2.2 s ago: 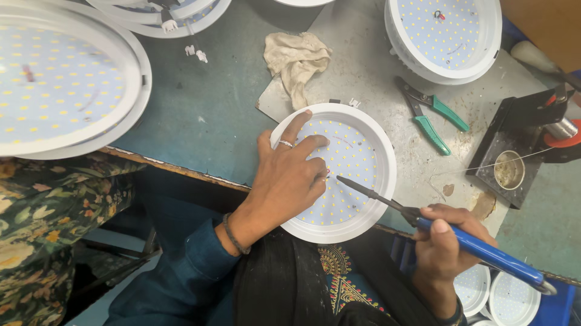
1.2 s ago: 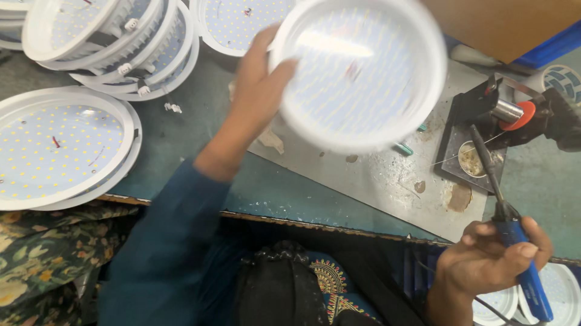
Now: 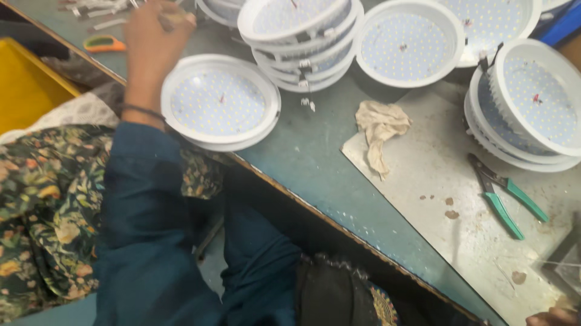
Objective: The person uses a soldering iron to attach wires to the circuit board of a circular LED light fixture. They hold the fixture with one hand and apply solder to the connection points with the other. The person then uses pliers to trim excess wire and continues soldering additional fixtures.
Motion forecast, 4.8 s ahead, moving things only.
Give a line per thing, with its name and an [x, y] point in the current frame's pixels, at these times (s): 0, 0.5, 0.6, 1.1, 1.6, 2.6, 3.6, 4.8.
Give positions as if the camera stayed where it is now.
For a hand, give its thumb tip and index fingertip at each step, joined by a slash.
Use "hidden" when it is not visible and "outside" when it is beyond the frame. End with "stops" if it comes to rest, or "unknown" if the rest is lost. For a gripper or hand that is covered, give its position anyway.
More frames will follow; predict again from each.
blue-handled soldering iron: [580, 298] [563, 278] [560, 279] [518, 253] [514, 254] [494, 201] [401, 169] outside
round white LED fixture: [292, 11] [290, 15] [291, 11] [298, 14] [329, 32] [352, 93] [355, 113] [440, 255]
stack of round white LED fixtures: [305, 53] [301, 62] [298, 58] [305, 61] [334, 83] hidden hidden [407, 245]
left hand: [192, 18]/[176, 8] [255, 32]/[253, 34] [253, 29]/[249, 33] [261, 26]/[270, 34] [297, 64]/[304, 72] [378, 160]/[386, 161] [341, 48]/[351, 69] [441, 261]/[456, 261]
right hand: outside/[571, 291] [574, 296]/[569, 283] [571, 297]/[566, 284] [520, 289]/[526, 273] [521, 283]/[522, 266] [477, 230]/[496, 211] [356, 166]/[421, 150] [473, 290]/outside

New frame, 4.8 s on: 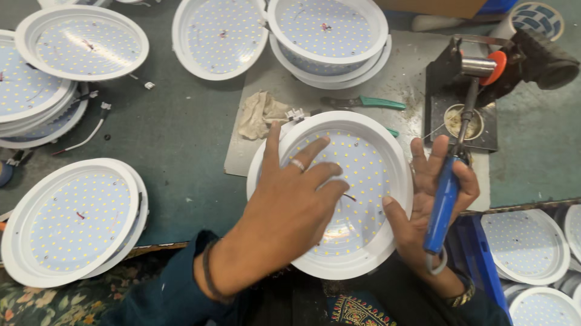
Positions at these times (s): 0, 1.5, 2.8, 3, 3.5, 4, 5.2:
blue-handled soldering iron: [453, 168] [451, 161] [483, 178] [465, 191] [451, 198] [483, 200] [573, 230]
round white LED fixture: [336, 194] [343, 184] [343, 180] [342, 176] [338, 180] stops
stack of round white LED fixtures: [327, 197] [334, 187] [337, 184] [335, 181] [329, 184] stops
left hand: [329, 201]/[340, 193] [347, 201]/[352, 194] [342, 213]/[347, 197] [344, 193]/[349, 181] [340, 194]/[338, 187] [336, 191]/[330, 184] [332, 192]/[324, 188]
right hand: [385, 200]/[452, 170] [403, 194]/[447, 160] [407, 200]/[480, 189] [397, 211]/[459, 202] [390, 227]/[441, 217] [415, 223]/[473, 217] outside

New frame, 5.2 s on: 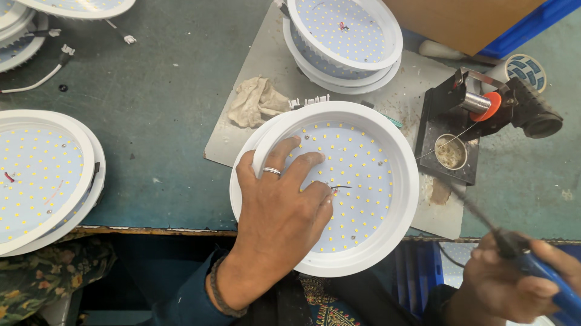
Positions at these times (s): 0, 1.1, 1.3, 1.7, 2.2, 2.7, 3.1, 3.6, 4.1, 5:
blue-handled soldering iron: [519, 254] [462, 244] [471, 241] [466, 236] [458, 245] [468, 242] [504, 235] [438, 115] [430, 161] [435, 187]
round white LED fixture: [336, 188] [333, 188] [334, 188] [333, 188] [330, 187] [329, 188] [329, 192] [309, 190] [325, 182] [330, 195]
left hand: [329, 200]/[321, 196] [324, 202]/[318, 196] [324, 202]/[318, 196] [322, 202]/[316, 195] [321, 201]/[315, 194] [320, 204]/[315, 195] [292, 228]/[298, 202] [270, 240]/[258, 228] [322, 154]/[350, 145] [328, 190]/[323, 191]
right hand: [544, 283]/[550, 248] [464, 245]/[465, 231] [491, 244]/[505, 233] [480, 237]/[516, 224] [465, 246]/[469, 239] [487, 238]/[527, 229] [545, 240]/[533, 228] [415, 161]/[443, 122] [385, 192]/[432, 161] [389, 217]/[436, 196]

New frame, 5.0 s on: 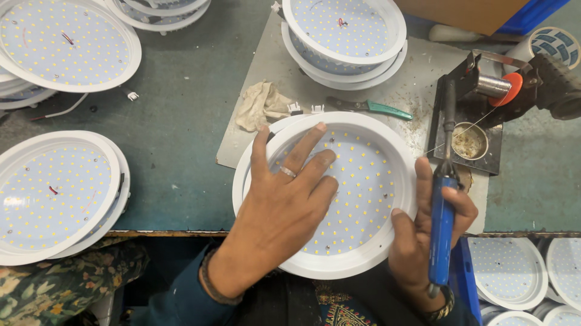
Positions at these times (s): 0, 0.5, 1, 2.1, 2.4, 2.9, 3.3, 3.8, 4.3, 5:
blue-handled soldering iron: [446, 183] [454, 182] [451, 181] [474, 243] [468, 241] [490, 247] [470, 245] [461, 258] [471, 249] [472, 245]
left hand: [327, 190]/[323, 191] [328, 212]/[328, 206] [330, 206]/[328, 200] [329, 202]/[318, 197] [329, 202]/[315, 199] [330, 205]/[319, 198] [330, 204]/[317, 198] [329, 202]/[316, 199] [328, 202]/[319, 196] [332, 200]/[323, 194]
right hand: [398, 214]/[445, 193] [397, 212]/[449, 196] [397, 212]/[448, 193] [492, 244]/[492, 234] [481, 242]/[490, 230] [514, 247]/[546, 237] [487, 246]/[514, 235] [477, 262]/[494, 252] [486, 250]/[532, 242] [485, 244]/[506, 232]

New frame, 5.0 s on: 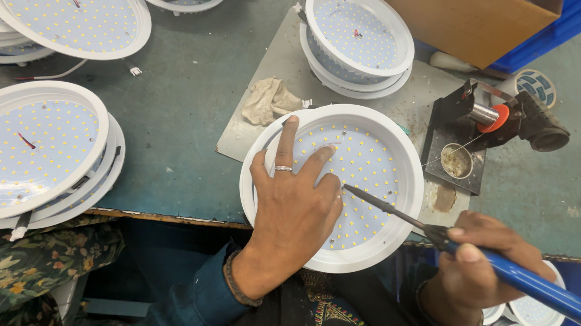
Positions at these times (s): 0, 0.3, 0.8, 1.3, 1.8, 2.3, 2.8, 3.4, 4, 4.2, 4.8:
blue-handled soldering iron: [459, 247] [488, 245] [482, 246] [522, 255] [465, 207] [430, 213] [418, 199] [443, 187] [415, 186] [403, 192] [398, 196]
round white LED fixture: [340, 187] [339, 188] [340, 188] [341, 183] [345, 183] [377, 26] [381, 32] stops
left hand: [337, 196]/[329, 190] [336, 196]/[327, 190] [336, 194]/[327, 191] [337, 194]/[329, 187] [313, 130]/[308, 105] outside [339, 60]/[330, 13] [336, 182]/[346, 177] [341, 185]/[340, 183] [341, 184]/[336, 182] [338, 180]/[330, 177]
right hand: [472, 246]/[490, 237] [517, 247]/[523, 245] [505, 245]/[529, 243] [570, 278]/[544, 254] [452, 246]/[477, 221] [404, 237]/[426, 221] [402, 234]/[416, 211] [425, 218]/[440, 195] [392, 214]/[411, 204] [377, 217]/[398, 211] [374, 220]/[393, 214]

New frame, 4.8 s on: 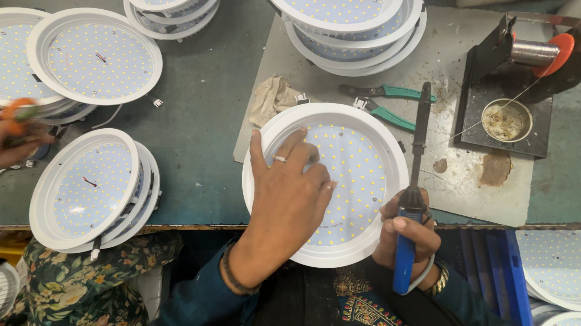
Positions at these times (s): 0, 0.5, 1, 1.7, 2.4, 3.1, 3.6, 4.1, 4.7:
blue-handled soldering iron: [413, 195] [419, 197] [419, 197] [566, 213] outside outside [504, 241] [476, 230] [470, 227]
stack of round white LED fixtures: [326, 185] [328, 186] [330, 185] [318, 194] [319, 194] [328, 196] [347, 199] stops
left hand: [333, 184]/[323, 182] [327, 193]/[322, 190] [327, 193]/[317, 192] [330, 196]/[322, 195] [328, 198]/[322, 195] [329, 201]/[325, 197] [327, 205]/[322, 204] [321, 211]/[320, 210] [321, 210]/[318, 212]
right hand: [385, 224]/[403, 218] [388, 224]/[408, 226] [389, 228]/[408, 228] outside outside outside [550, 254]/[529, 247] [509, 234]/[486, 228] [499, 229]/[475, 225]

